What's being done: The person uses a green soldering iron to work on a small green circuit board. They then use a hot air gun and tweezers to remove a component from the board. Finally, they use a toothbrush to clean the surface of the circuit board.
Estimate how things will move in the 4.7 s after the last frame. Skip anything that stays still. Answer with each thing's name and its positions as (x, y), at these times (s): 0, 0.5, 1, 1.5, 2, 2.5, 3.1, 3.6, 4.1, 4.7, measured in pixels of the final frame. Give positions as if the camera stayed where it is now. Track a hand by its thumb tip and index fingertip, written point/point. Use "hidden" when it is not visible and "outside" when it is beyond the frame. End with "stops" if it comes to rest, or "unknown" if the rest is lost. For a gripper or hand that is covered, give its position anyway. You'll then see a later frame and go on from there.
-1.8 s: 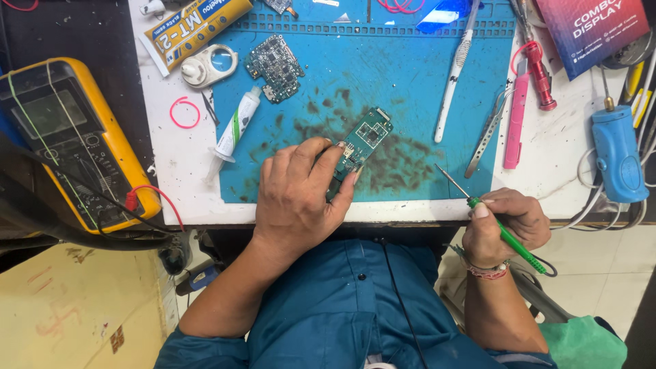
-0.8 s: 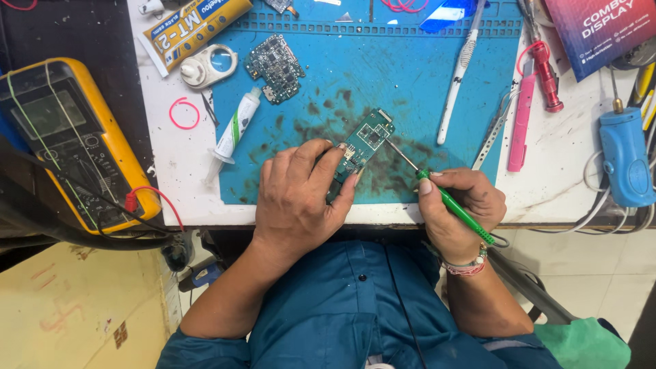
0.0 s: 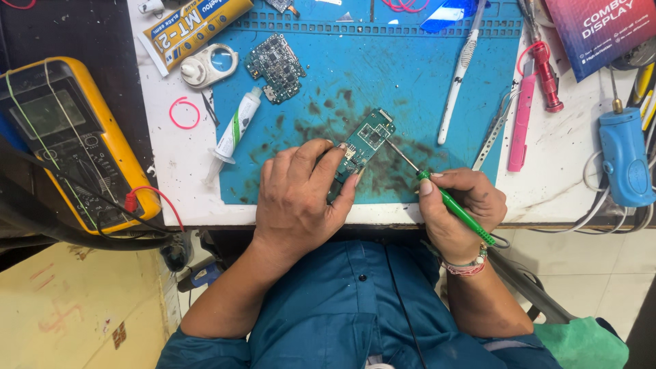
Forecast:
green soldering iron: (444, 196) (444, 196) (456, 203) (636, 250) hidden hidden hidden hidden hidden hidden
curved metal tweezers: (492, 133) (492, 133) (492, 133) (492, 133) (492, 133) (492, 133) (515, 140) (497, 151) (494, 156) (442, 175)
black and yellow hot air gun: (18, 200) (18, 200) (18, 200) (18, 200) (18, 200) (18, 200) (18, 200) (18, 200) outside (248, 185)
left hand: (353, 177)/(341, 147) (354, 177)/(341, 148) (352, 177)/(340, 146) (354, 178)/(342, 147) (351, 181)/(339, 151) (351, 180)/(341, 149) (354, 184)/(343, 150) (51, 230)/(24, 227) outside/(13, 234) (228, 241)/(199, 240)
right hand: (428, 183)/(439, 179) (429, 182)/(439, 179) (446, 186)/(456, 184) (613, 192)/(631, 198) unknown

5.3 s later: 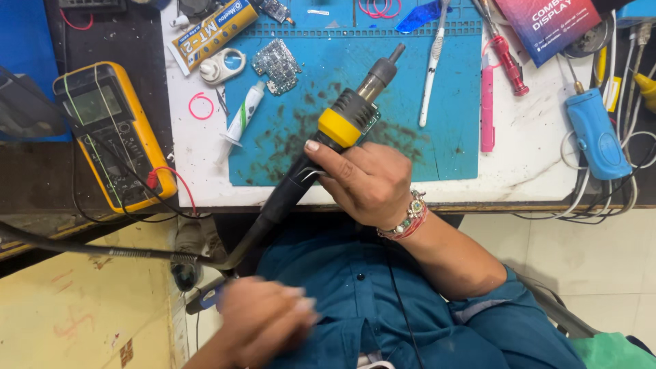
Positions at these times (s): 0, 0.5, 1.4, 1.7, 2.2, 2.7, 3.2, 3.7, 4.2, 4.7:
curved metal tweezers: (315, 174) (323, 211) (430, 148) (432, 139) (428, 139) (430, 141) (428, 141) (401, 150) (396, 147) (395, 147)
black and yellow hot air gun: (326, 146) (288, 145) (283, 25) (281, 30) (286, 38) (286, 40) (285, 39) (291, 41) stops
left hand: (317, 295)/(304, 283) (245, 223)/(223, 183) outside/(280, 1) outside/(292, 14) outside/(302, 14) outside/(304, 9) outside/(301, 15) outside/(304, 20) stops
right hand: (322, 175)/(312, 144) (335, 207)/(330, 162) (418, 144)/(427, 133) (418, 135)/(425, 122) (415, 138)/(421, 126) (417, 139)/(422, 128) (416, 140)/(421, 129) (389, 147)/(394, 136) stops

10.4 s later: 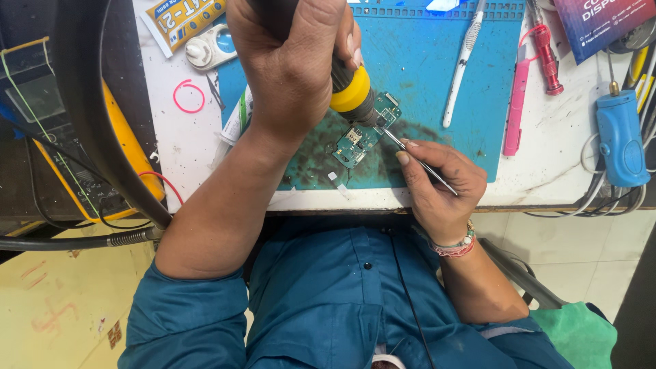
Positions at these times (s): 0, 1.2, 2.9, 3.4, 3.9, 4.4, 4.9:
curved metal tweezers: (420, 161) (426, 181) (446, 89) (446, 89) (446, 89) (452, 43) (473, 38)
black and yellow hot air gun: (323, 51) outside outside stops
left hand: outside/(339, 33) outside (332, 192)/(320, 186) (346, 174)/(334, 155) (350, 171)/(334, 143) (353, 175)/(336, 136) (344, 171)/(335, 137)
right hand: (404, 155)/(411, 144) (411, 170)/(423, 159) unknown

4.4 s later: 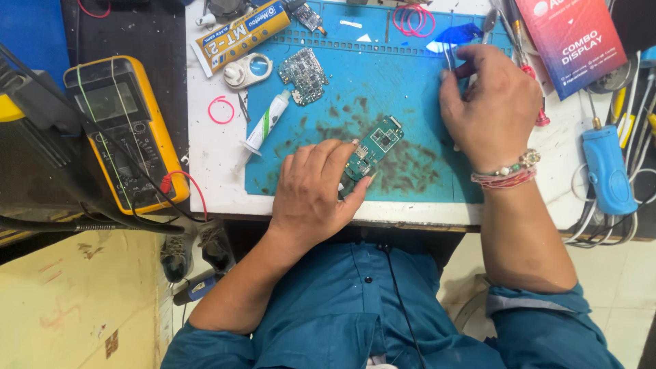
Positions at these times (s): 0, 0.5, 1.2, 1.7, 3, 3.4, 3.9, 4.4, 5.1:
curved metal tweezers: (451, 66) (467, 61) (393, 44) (393, 50) (396, 45) (417, 68) (448, 93) (441, 108) (427, 122)
right hand: (447, 74)/(462, 60) (483, 59)/(495, 36) (396, 50)/(409, 45) (398, 59)/(407, 48) (398, 54)/(403, 40) (418, 80)/(430, 51) (422, 94)/(423, 88) (409, 115)/(403, 108) (401, 141)/(405, 132)

